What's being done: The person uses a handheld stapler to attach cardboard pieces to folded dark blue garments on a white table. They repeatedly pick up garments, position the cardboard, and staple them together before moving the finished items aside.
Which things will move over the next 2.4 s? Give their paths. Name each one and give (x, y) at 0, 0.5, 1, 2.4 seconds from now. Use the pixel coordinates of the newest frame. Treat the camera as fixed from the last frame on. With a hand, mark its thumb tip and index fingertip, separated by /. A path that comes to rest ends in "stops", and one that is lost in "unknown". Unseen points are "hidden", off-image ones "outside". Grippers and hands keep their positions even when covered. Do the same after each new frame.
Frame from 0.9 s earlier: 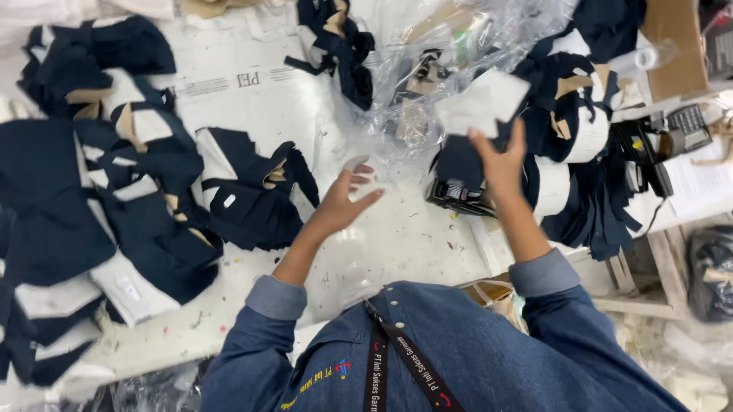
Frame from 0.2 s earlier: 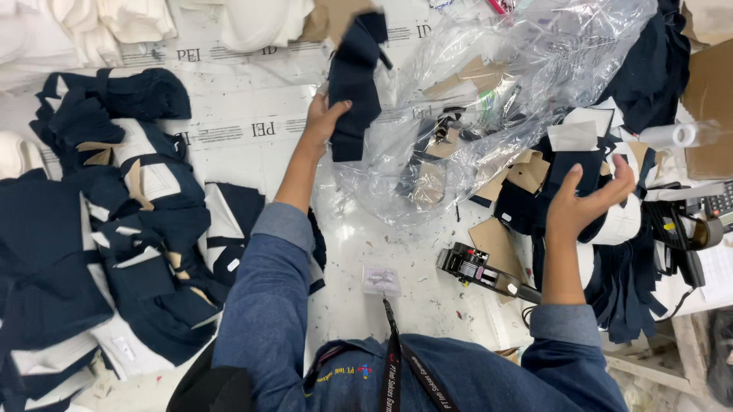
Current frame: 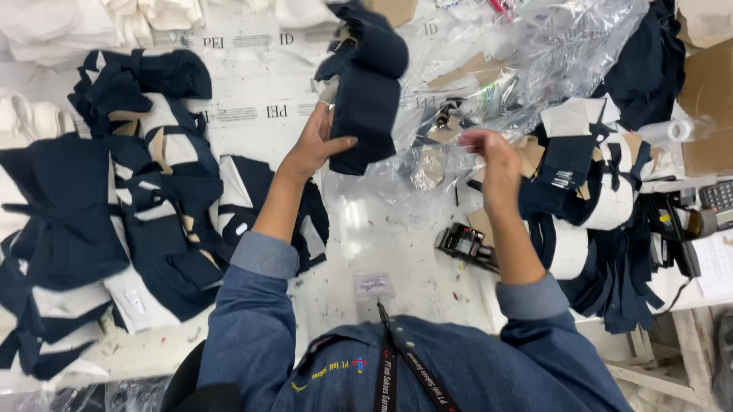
navy fabric bundle with tan cardboard pieces: (366, 89) (385, 292) (397, 372) (361, 371)
left hand: (355, 146)/(346, 105) (367, 290)/(358, 256) (353, 313)/(378, 270) (316, 330)/(361, 310)
right hand: (498, 143)/(468, 139) (410, 264)/(399, 222) outside/(405, 368) (394, 335)/(381, 305)

